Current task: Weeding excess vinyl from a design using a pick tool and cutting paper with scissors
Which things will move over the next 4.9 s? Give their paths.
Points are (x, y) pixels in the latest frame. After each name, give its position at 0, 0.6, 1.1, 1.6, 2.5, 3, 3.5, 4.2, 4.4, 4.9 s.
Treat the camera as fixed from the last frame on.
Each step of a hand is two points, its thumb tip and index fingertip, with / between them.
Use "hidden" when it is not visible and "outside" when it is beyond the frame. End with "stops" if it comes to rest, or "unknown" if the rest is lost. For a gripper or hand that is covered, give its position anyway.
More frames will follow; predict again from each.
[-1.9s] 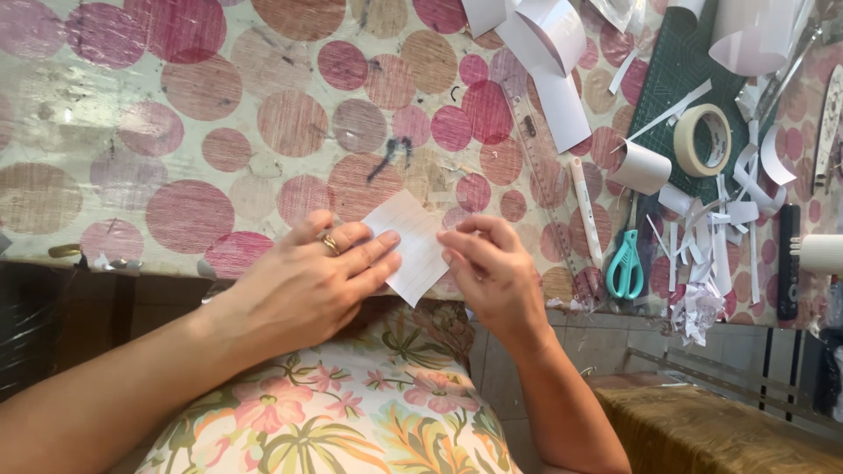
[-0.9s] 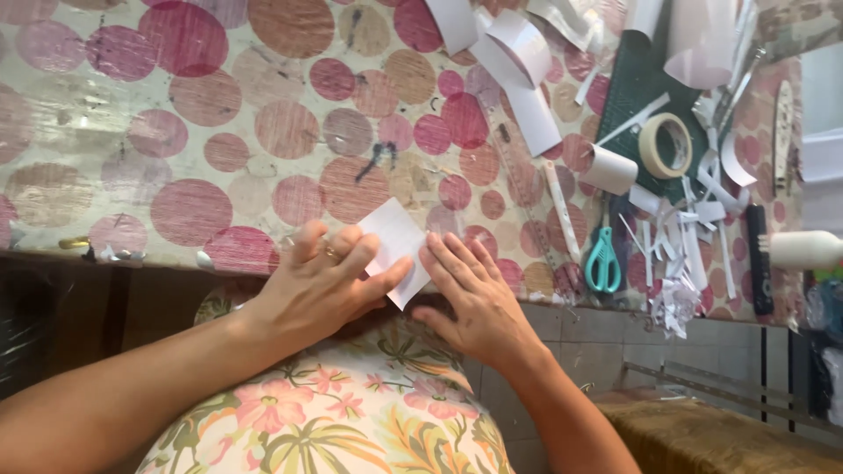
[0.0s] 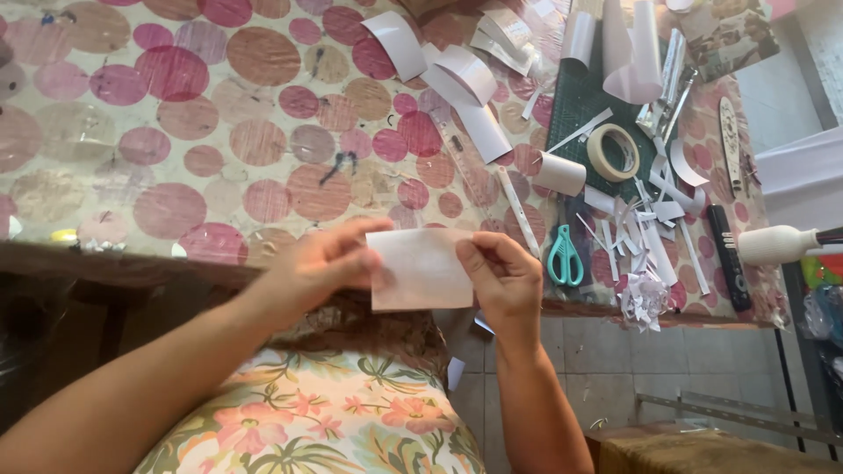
white paper square: (421, 269) (407, 293) (407, 296) (407, 283) (436, 267) (437, 268) (435, 269) (413, 264) (408, 278) (396, 279)
left hand: (383, 264)/(398, 234) (408, 301)/(415, 290) (403, 301)/(408, 291) (380, 309)/(395, 298) (338, 311)/(346, 299) (337, 299)/(352, 295) (353, 308)/(366, 308) (411, 275)/(409, 258) (419, 292)/(420, 274) (405, 294)/(401, 281)
right hand: (465, 244)/(468, 245) (402, 286)/(438, 213) (435, 261)/(437, 247) (433, 261)/(447, 241) (477, 254)/(497, 246) (478, 255)/(498, 249) (476, 258)/(495, 254) (459, 262)/(476, 267) (437, 270)/(474, 261) (464, 267)/(473, 252)

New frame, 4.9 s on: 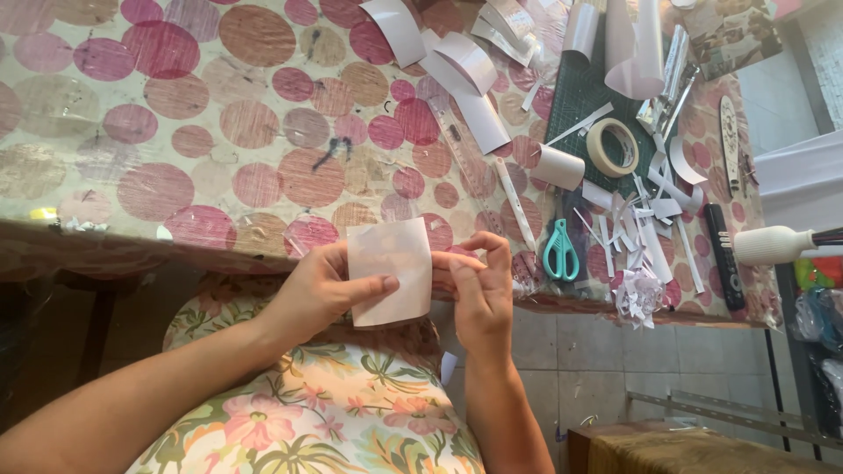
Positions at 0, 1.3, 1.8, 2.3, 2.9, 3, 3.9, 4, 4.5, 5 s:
white paper square: (390, 271) (383, 274) (407, 264) (408, 254) (395, 247) (393, 240) (391, 228) (390, 228) (394, 233) (392, 238)
teal-handled scissors: (560, 236) (560, 236) (560, 236) (560, 236) (559, 238) (560, 242) (427, 319) stops
left hand: (398, 286)/(395, 273) (379, 295)/(377, 282) (345, 284)/(351, 267) (370, 258)/(388, 219) (387, 275)/(399, 237) (387, 267)/(398, 227) (391, 258)/(402, 216) (389, 259)/(400, 217) (392, 266)/(402, 221) (388, 270)/(399, 218)
right hand: (459, 261)/(468, 246) (422, 285)/(445, 265) (431, 273)/(462, 264) (436, 265)/(451, 258) (556, 260)/(568, 263) (562, 268)/(571, 270) (429, 361)/(413, 364) stops

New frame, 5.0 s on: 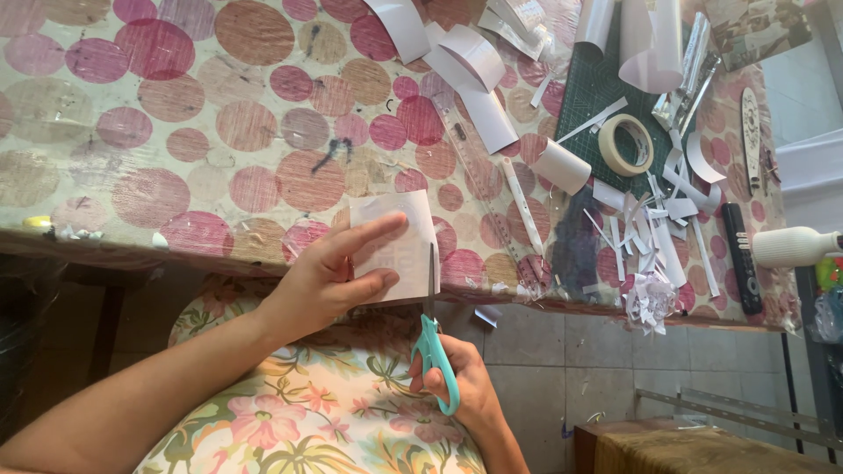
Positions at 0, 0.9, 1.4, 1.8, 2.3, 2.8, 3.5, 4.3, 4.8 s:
white paper square: (394, 246) (402, 266) (406, 278) (397, 269) (374, 298) (382, 324) (416, 253) (367, 231) (371, 238)
teal-handled scissors: (431, 330) (434, 325) (440, 305) (461, 270) (457, 321) (490, 278) (536, 265) (411, 328) (412, 320)
left hand: (389, 280)/(401, 226) (399, 298)/(410, 243) (402, 307)/(419, 255) (394, 297)/(412, 252) (376, 304)/(400, 282) (391, 336)/(405, 287) (409, 359)/(430, 283) (380, 261)/(385, 227) (384, 267)/(392, 231)
right hand: (430, 374)/(414, 372) (414, 354)/(418, 369) (414, 335)/(415, 343) (485, 280)/(433, 309) (450, 362)/(456, 358) (418, 307)/(445, 268) (473, 250)/(495, 247) (404, 367)/(398, 369) (397, 355)/(406, 368)

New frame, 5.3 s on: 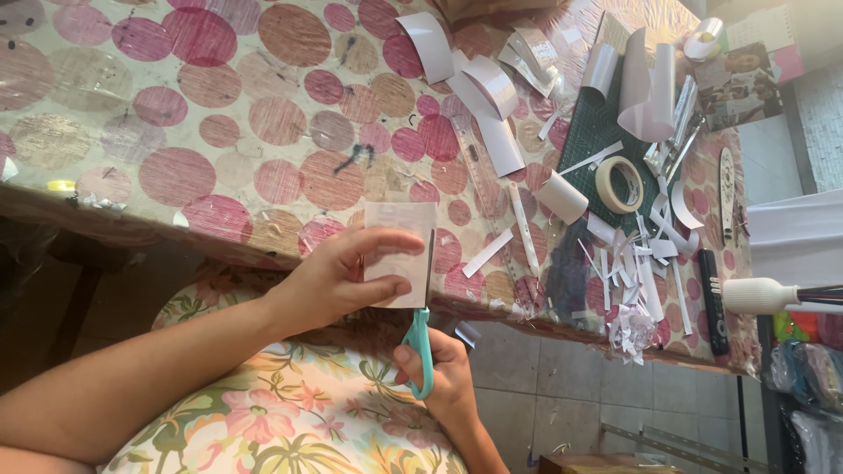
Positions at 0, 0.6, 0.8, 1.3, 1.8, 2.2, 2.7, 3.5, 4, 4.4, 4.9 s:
white paper square: (398, 255) (406, 261) (402, 257) (375, 282) (373, 302) (375, 303) (376, 302) (374, 307) (376, 313) (379, 313) (389, 315)
teal-handled scissors: (421, 320) (439, 278) (473, 269) (455, 339) (444, 340) (444, 341) (444, 339) (441, 340) (439, 336) (453, 322) (486, 262)
left hand: (404, 286)/(418, 252) (415, 287)/(431, 257) (402, 287)/(420, 260) (384, 295)/(407, 275) (378, 318)/(413, 301) (381, 319)/(415, 300) (382, 319)/(417, 300) (383, 325)/(416, 305) (383, 329)/(421, 313) (386, 331)/(422, 313) (387, 335)/(397, 311)
right hand: (397, 349)/(409, 368) (419, 314)/(418, 323) (475, 285)/(437, 300) (452, 380)/(457, 380) (444, 379)/(449, 383) (446, 381)/(451, 385) (445, 377)/(445, 386) (439, 380)/(453, 387) (434, 375)/(452, 382) (443, 362)/(444, 365) (494, 287)/(506, 281)

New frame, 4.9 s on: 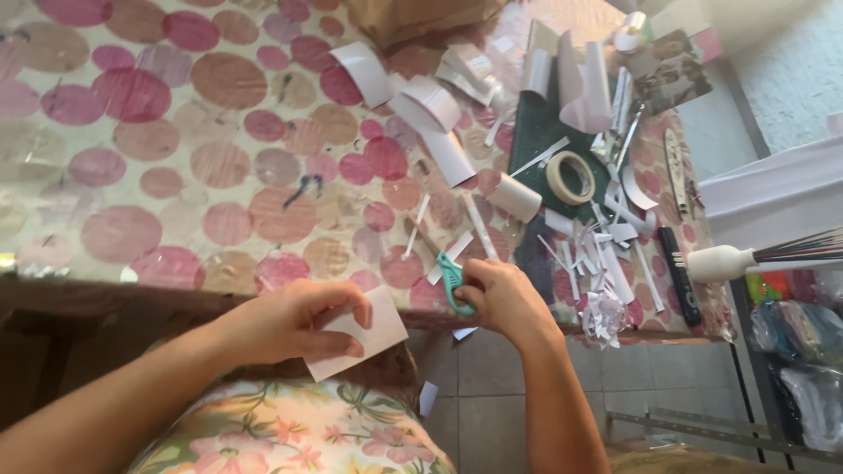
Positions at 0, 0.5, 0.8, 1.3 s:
white paper square: (353, 334) (381, 312) (393, 304) (496, 138)
left hand: (353, 354)/(360, 329) (371, 319)/(381, 281) (383, 313)/(365, 320) (301, 263)/(315, 252)
right hand: (460, 292)/(470, 284) (408, 309)/(401, 309) (421, 303)/(429, 301) (513, 163)/(510, 168)

